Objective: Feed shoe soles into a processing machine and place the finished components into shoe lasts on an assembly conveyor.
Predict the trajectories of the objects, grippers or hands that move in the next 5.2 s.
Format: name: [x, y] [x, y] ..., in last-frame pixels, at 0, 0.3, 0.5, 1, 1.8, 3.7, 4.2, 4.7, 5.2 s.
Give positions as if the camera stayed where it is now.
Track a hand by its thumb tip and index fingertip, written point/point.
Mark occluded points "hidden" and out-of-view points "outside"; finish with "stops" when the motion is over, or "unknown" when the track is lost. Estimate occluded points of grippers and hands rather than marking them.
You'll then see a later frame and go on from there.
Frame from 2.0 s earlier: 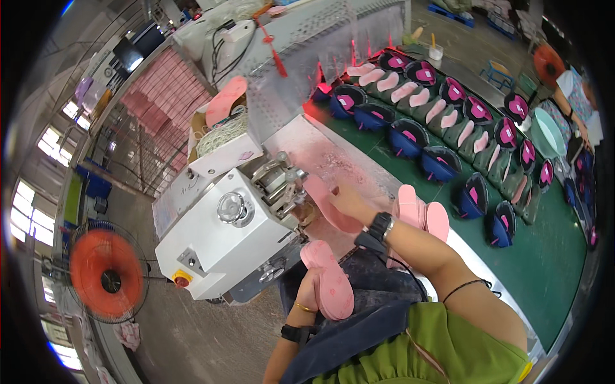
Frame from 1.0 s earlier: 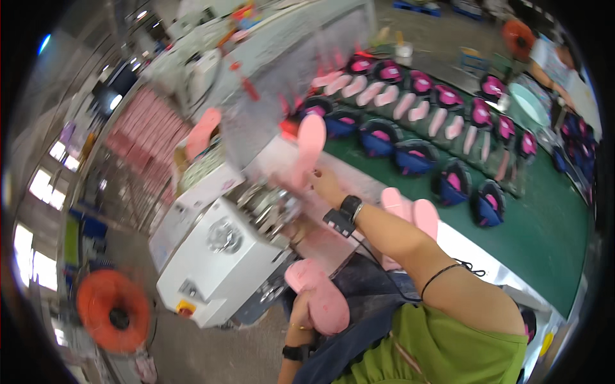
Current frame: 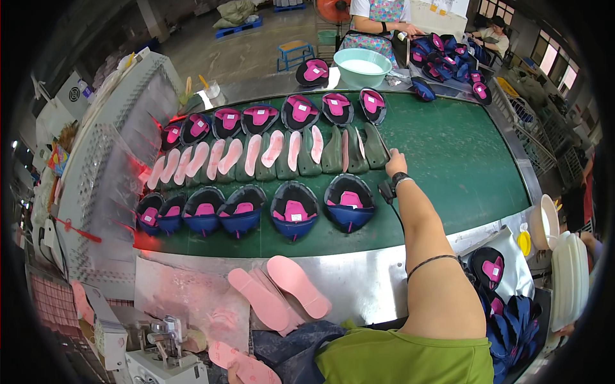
stack of pink insoles: [244, 365] [247, 361] [248, 359] [247, 358] [230, 325] [322, 272] [294, 303] [288, 313] [273, 316]
left hand: [230, 362]/[243, 352] [237, 362]/[244, 352] [243, 360]/[240, 355] [251, 350]/[253, 340] [238, 350]/[246, 339] [293, 307]/[290, 292] [292, 310]/[283, 301] [279, 310]/[268, 301] [256, 323]/[250, 318]
right hand: [391, 158]/[392, 152] [356, 168]/[355, 160] [337, 171]/[338, 161] [282, 232]/[275, 225] [265, 314]/[265, 297] [325, 273]/[323, 251] [352, 260]/[349, 256] [313, 272]/[305, 265] [247, 300]/[236, 312]

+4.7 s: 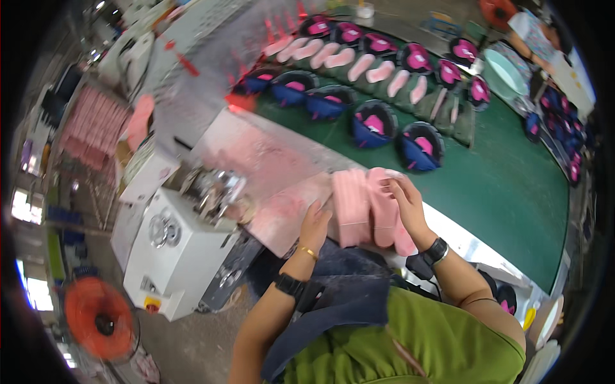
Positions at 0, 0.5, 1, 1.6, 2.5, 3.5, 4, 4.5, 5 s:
stack of pink insoles: [352, 206] [328, 204] stops
left hand: [327, 212]/[320, 200] [300, 210]/[296, 204] [297, 214]/[299, 213] [281, 219]/[288, 214] [309, 222]/[320, 230] [301, 221]/[301, 212] [290, 221]/[284, 209] [288, 213]/[282, 204] [261, 210]/[279, 223]
right hand: [391, 185]/[384, 178] [314, 177]/[292, 186] [308, 192]/[291, 195] [312, 199]/[298, 196] [318, 231]/[301, 195] [314, 195]/[293, 205] [329, 176]/[296, 186] [327, 187]/[290, 204] [307, 206]/[286, 210]

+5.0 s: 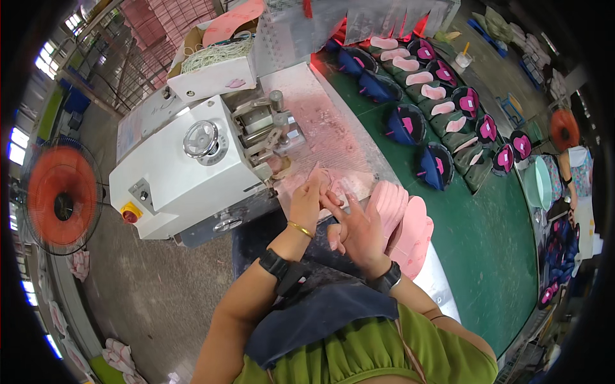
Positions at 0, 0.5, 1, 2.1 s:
left hand: [315, 172]/[326, 193] [295, 176]/[302, 196] [338, 202]/[337, 198] [303, 185]/[322, 193]
right hand: [375, 198]/[340, 185] [381, 197]/[343, 191] [383, 189]/[348, 182] [316, 237]/[319, 203]

